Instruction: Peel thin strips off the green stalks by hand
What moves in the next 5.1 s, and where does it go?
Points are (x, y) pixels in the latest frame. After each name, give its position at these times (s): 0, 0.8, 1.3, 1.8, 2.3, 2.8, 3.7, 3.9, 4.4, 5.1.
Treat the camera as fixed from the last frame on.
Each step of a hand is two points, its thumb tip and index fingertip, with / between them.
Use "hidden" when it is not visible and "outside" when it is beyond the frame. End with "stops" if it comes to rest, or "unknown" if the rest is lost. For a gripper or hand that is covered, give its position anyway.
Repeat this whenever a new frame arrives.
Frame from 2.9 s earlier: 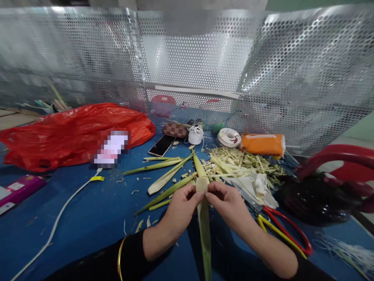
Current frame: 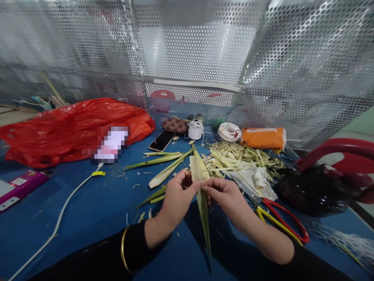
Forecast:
long green stalk leaf: (202, 200) (201, 195) (202, 194) (200, 182) (200, 183) (202, 188) (175, 176) (179, 171) (200, 190) (204, 213)
left hand: (202, 181)/(199, 180) (202, 180)/(199, 180) (203, 181)/(201, 183) (202, 182)/(200, 184) (200, 180)/(199, 182) (203, 183)/(199, 184) (192, 171)/(184, 171) (191, 169)/(186, 170) (205, 187)/(201, 196) (204, 185)/(197, 191)
right hand: (201, 187)/(204, 196) (201, 187)/(204, 197) (202, 184)/(205, 193) (203, 187)/(204, 195) (201, 185)/(204, 194) (202, 185)/(207, 195) (206, 184)/(206, 189) (213, 175)/(212, 183) (235, 162)/(235, 163) (202, 190)/(204, 199)

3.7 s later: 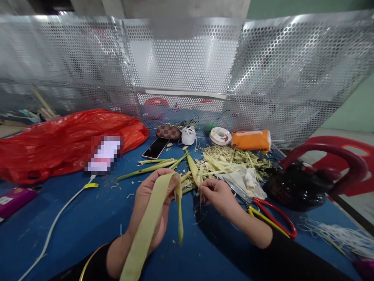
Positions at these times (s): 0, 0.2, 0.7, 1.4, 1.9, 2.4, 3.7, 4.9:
long green stalk leaf: (167, 183) (171, 178) (193, 195) (197, 217) (201, 225) (199, 226) (198, 223) (198, 209)
left hand: (182, 177)/(175, 178) (183, 175)/(178, 177) (198, 192)/(194, 201) (196, 189)/(191, 197) (198, 193)/(195, 199) (195, 189)/(194, 195) (192, 183)/(191, 189) (192, 183)/(188, 187)
right hand: (200, 189)/(200, 194) (205, 179)/(205, 188) (226, 166)/(226, 167) (195, 195)/(198, 203) (197, 190)/(199, 196) (196, 193)/(196, 201) (195, 191)/(197, 199) (193, 196)/(201, 206)

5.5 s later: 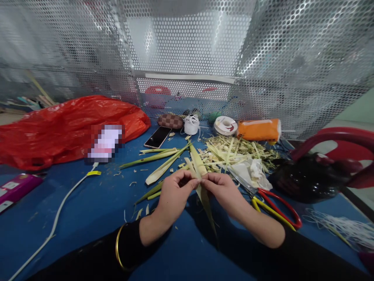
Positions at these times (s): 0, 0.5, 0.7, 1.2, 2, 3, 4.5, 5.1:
long green stalk leaf: (200, 191) (194, 181) (194, 176) (191, 182) (142, 196) (199, 204) (196, 183) (196, 181)
left hand: (201, 179)/(197, 184) (192, 170)/(189, 174) (199, 176)/(195, 179) (200, 183)/(202, 188) (146, 222)/(150, 234) (203, 197)/(205, 200) (197, 185)/(194, 190) (198, 183)/(194, 189)
right hand: (199, 180)/(204, 190) (196, 183)/(200, 192) (199, 180)/(203, 191) (202, 174)/(206, 184) (200, 176)/(203, 185) (215, 166)/(212, 152) (198, 186)/(199, 190) (199, 188)/(198, 194)

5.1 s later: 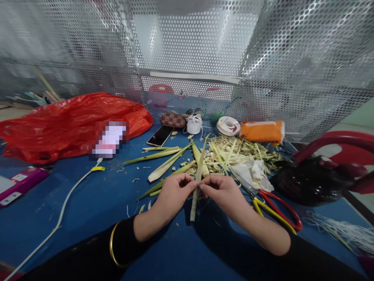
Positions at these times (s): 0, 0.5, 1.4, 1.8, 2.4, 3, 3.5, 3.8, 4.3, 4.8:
long green stalk leaf: (198, 180) (199, 180) (199, 182) (198, 180) (181, 200) (150, 215) (194, 223) (202, 219) (190, 194) (189, 198)
thin peeled green strips: hidden hidden hidden hidden (209, 166) hidden hidden hidden hidden (227, 156)
left hand: (200, 182)/(196, 187) (200, 185)/(196, 190) (202, 183)/(199, 188) (202, 181)/(197, 185) (191, 182)/(186, 188) (154, 217)/(152, 215) (201, 229)/(193, 228) (209, 207)/(207, 207) (194, 181)/(194, 184) (199, 183)/(201, 184)
right hand: (201, 187)/(200, 192) (202, 190)/(203, 195) (203, 187)/(204, 192) (205, 184)/(206, 189) (223, 167)/(222, 171) (271, 158)/(268, 162) (208, 236)/(208, 245) (198, 230)/(205, 252) (238, 174)/(227, 167) (232, 158)/(225, 162)

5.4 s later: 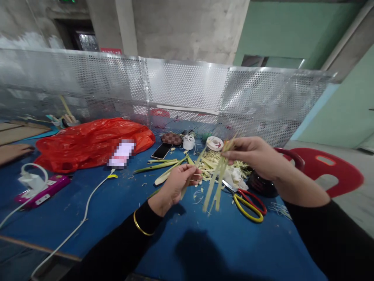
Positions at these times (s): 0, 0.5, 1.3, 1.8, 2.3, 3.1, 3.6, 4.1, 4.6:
long green stalk leaf: (192, 172) (203, 195) (182, 166) (180, 168) (186, 174) (190, 182) (197, 174) (211, 180) (214, 185)
left hand: (199, 167)/(196, 170) (209, 182)/(212, 190) (185, 159)/(187, 158) (183, 162)/(185, 161) (190, 168)/(192, 167) (205, 181)/(203, 186) (206, 180)/(205, 188) (213, 190)/(206, 200) (205, 192)/(206, 201)
right hand: (222, 155)/(224, 158) (208, 169)/(209, 172) (197, 201)/(198, 209) (229, 163)/(227, 161) (200, 178)/(202, 185) (214, 185)/(212, 183) (213, 185)/(210, 186) (203, 187)/(204, 184) (222, 179)/(223, 183)

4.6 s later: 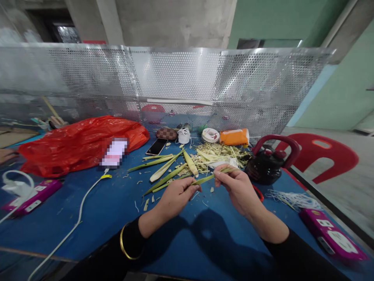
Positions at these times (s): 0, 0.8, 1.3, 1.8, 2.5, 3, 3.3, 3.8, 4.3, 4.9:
long green stalk leaf: (207, 179) (219, 186) (207, 180) (185, 175) (164, 187) (186, 194) (176, 194) (178, 176) (178, 190) (156, 170)
white string: (294, 200) (294, 200) (294, 200) (280, 193) (249, 201) (236, 204) (246, 210) (252, 211) (244, 212) (239, 202)
left hand: (199, 186)/(200, 195) (219, 187)/(219, 192) (210, 182)/(208, 190) (193, 175)/(190, 184) (184, 166)/(181, 173) (207, 179)/(205, 186) (198, 173)/(195, 180) (190, 157)/(191, 160) (192, 171)/(192, 178) (161, 153)/(164, 156)
right hand: (214, 172)/(216, 175) (219, 183)/(221, 185) (242, 190)/(238, 189) (285, 186)/(281, 189) (206, 158)/(212, 161) (201, 152)/(206, 154) (224, 145)/(228, 148) (223, 158)/(228, 162) (215, 171)/(215, 173) (221, 181)/(221, 178)

